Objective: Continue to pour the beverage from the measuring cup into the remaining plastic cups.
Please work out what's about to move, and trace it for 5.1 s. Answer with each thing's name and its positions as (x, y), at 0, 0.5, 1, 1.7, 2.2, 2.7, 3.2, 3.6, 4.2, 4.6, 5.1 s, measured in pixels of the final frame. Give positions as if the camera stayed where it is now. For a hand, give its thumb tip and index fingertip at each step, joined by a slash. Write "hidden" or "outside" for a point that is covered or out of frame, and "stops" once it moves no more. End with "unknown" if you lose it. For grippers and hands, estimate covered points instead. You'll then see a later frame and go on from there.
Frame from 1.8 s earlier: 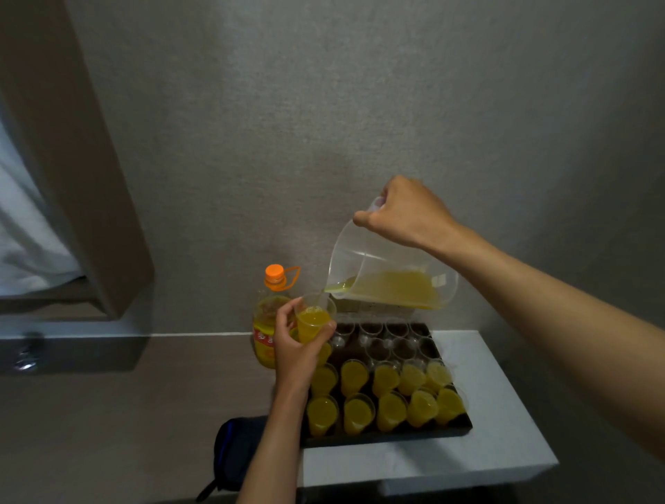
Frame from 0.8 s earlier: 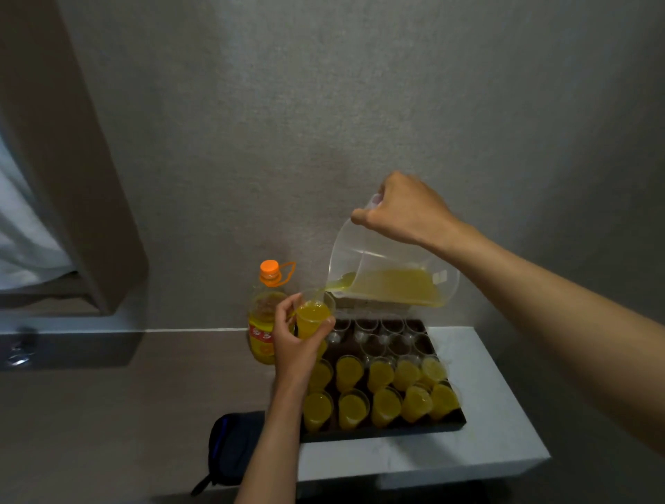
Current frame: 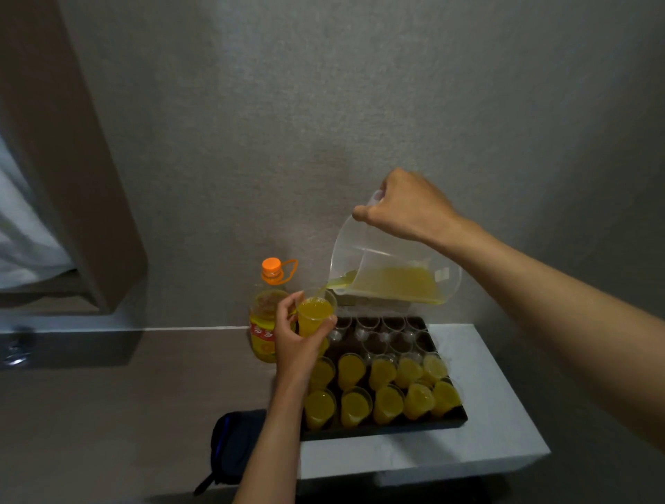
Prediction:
clear plastic measuring jug: (394, 259) (389, 261) (379, 264) (412, 255) (428, 281) (425, 284) (420, 286) (427, 288) (436, 295) (446, 300) (457, 302)
small clear plastic cup: (315, 313) (314, 310) (317, 305) (331, 301) (348, 304) (349, 319) (348, 333) (350, 340) stops
left hand: (333, 319)/(306, 295) (331, 317)/(305, 292) (332, 312)/(307, 290) (339, 308)/(321, 287) (355, 313)/(344, 280) (352, 332)/(346, 308) (340, 345)/(354, 323) (344, 347)/(360, 330) (344, 352)/(364, 332) (372, 354)/(386, 334) (364, 357)/(383, 336)
right hand: (353, 209)/(385, 222) (354, 210)/(383, 218) (376, 208)/(407, 218) (452, 209)/(462, 231) (467, 251)/(464, 269) (461, 263)/(464, 284) (454, 268)/(461, 290) (459, 273)/(468, 293) (468, 280)/(474, 300) (479, 285)/(484, 306) (489, 289)/(497, 310)

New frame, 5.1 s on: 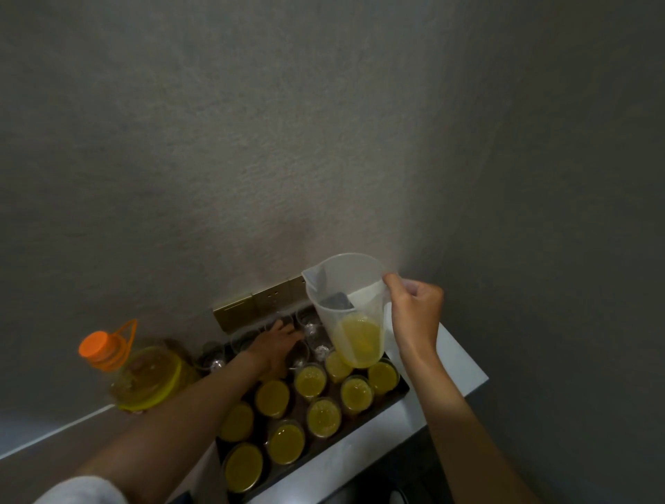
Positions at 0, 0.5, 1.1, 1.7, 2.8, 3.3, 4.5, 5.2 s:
clear plastic measuring jug: (351, 309) (352, 305) (351, 310) (339, 312) (237, 334) (214, 350) (187, 337) (192, 321)
small clear plastic cup: (297, 356) (296, 354) (296, 346) (279, 340) (178, 386) (145, 414) (151, 411) (152, 409)
left hand: (287, 373)/(304, 336) (293, 370)/(299, 340) (303, 363)/(297, 331) (286, 353)/(275, 326) (208, 391)/(160, 369) (174, 410)/(120, 389) (181, 411)/(129, 389) (179, 411)/(132, 386)
right hand: (385, 276)/(397, 307) (385, 272)/(396, 302) (385, 277)/(393, 306) (369, 272)/(386, 304) (223, 268)/(260, 289) (166, 275)/(214, 293) (104, 274)/(158, 282) (94, 261)/(157, 264)

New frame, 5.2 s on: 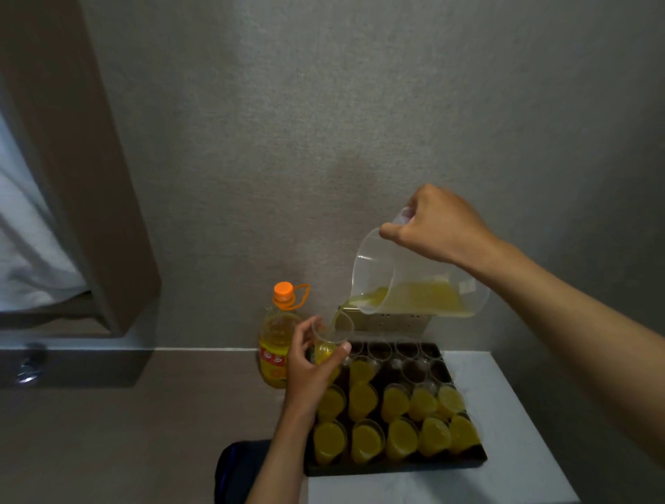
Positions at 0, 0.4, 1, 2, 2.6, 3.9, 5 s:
clear plastic measuring jug: (417, 274) (424, 274) (426, 276) (417, 266) (421, 264) (415, 261) (413, 265)
right hand: (381, 225)/(417, 236) (388, 224)/(419, 236) (389, 228)/(425, 237) (379, 219)/(411, 228) (381, 216)/(417, 224) (372, 213)/(404, 220) (368, 219)/(402, 224)

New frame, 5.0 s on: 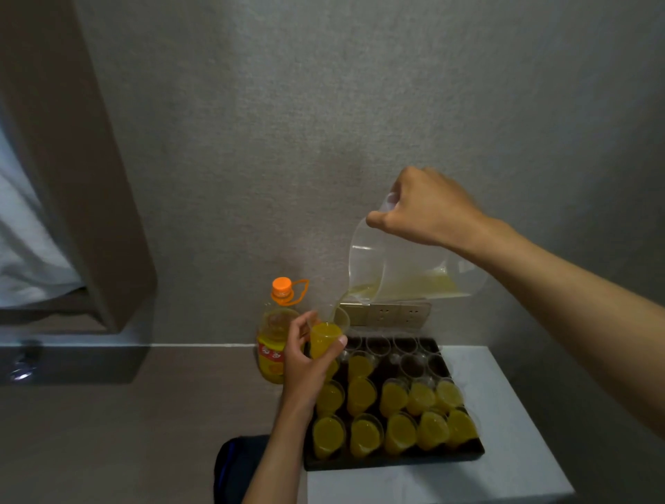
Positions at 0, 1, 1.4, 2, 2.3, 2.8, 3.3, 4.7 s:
clear plastic measuring jug: (414, 260) (411, 266) (410, 267) (406, 273) (399, 281) (397, 290) (399, 291) (463, 301)
small clear plastic cup: (328, 330) (330, 332) (330, 331) (333, 330) (336, 332) (339, 334) (341, 333) (391, 324)
left hand: (343, 336)/(317, 312) (344, 336)/(320, 313) (345, 336)/(321, 312) (348, 337)/(323, 312) (353, 339)/(327, 312) (359, 341)/(331, 314) (362, 340)/(333, 314) (398, 329)/(386, 305)
right hand: (368, 213)/(403, 219) (359, 218)/(385, 213) (361, 220)/(391, 225) (350, 228)/(377, 227) (335, 236)/(355, 222) (329, 249)/(350, 236) (328, 251)/(356, 238) (495, 262)/(506, 289)

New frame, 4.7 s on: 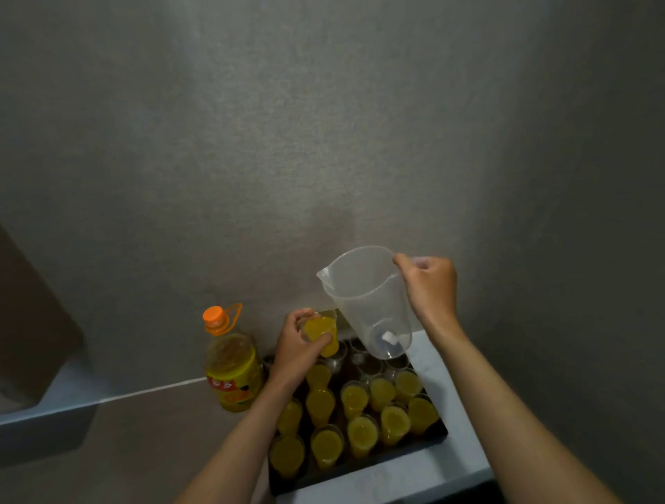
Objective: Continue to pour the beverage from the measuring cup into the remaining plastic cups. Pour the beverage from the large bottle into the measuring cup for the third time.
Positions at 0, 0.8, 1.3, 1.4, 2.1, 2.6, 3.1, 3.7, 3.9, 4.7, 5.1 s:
clear plastic measuring jug: (371, 301) (383, 316) (385, 319) (386, 319) (387, 323) (373, 326) (308, 345) (228, 387) (219, 401) (225, 417) (227, 420)
small clear plastic cup: (322, 334) (343, 353) (347, 366) (347, 368) (346, 372) stops
left hand: (331, 336)/(316, 315) (352, 361)/(342, 333) (353, 379)/(353, 350) (351, 380)/(353, 354) (344, 388)/(354, 354) (343, 378)/(348, 344) (301, 369)/(292, 348) (239, 422)/(213, 387) (224, 428)/(202, 396) (221, 454)/(214, 407) (220, 460)/(216, 407)
right hand: (396, 257)/(406, 282) (418, 298)/(416, 324) (418, 303)/(417, 325) (418, 303)/(418, 324) (418, 305)/(418, 326) (405, 306)/(407, 329) (336, 316)/(338, 339) (258, 357)/(261, 383) (247, 373)/(249, 383) (241, 412)/(241, 393) (242, 420)/(252, 399)

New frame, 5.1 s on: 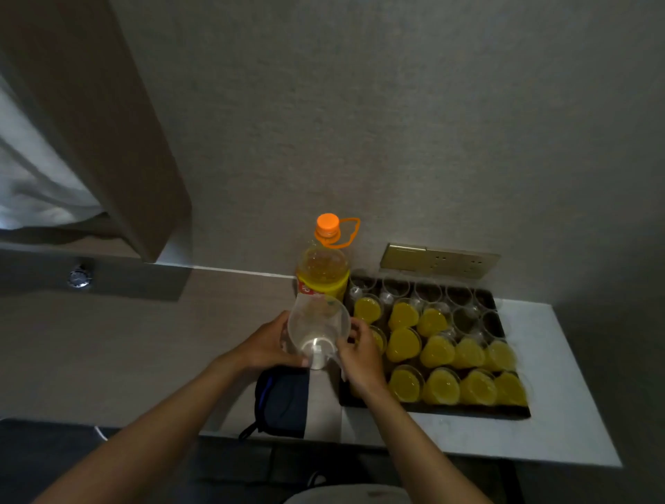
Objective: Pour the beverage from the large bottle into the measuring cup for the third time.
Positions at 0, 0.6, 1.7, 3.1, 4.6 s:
large juice bottle with orange cap: (323, 266) (323, 266) (324, 268) (328, 265) (368, 220)
left hand: (310, 366)/(308, 314) (308, 261)/(306, 233) (317, 222)/(336, 215) (362, 202)/(346, 228) (449, 38)/(420, 81)
right hand: (334, 336)/(344, 319) (332, 276)/(355, 257) (308, 273)/(336, 230) (307, 269)/(339, 233) (331, 278)/(398, 215)

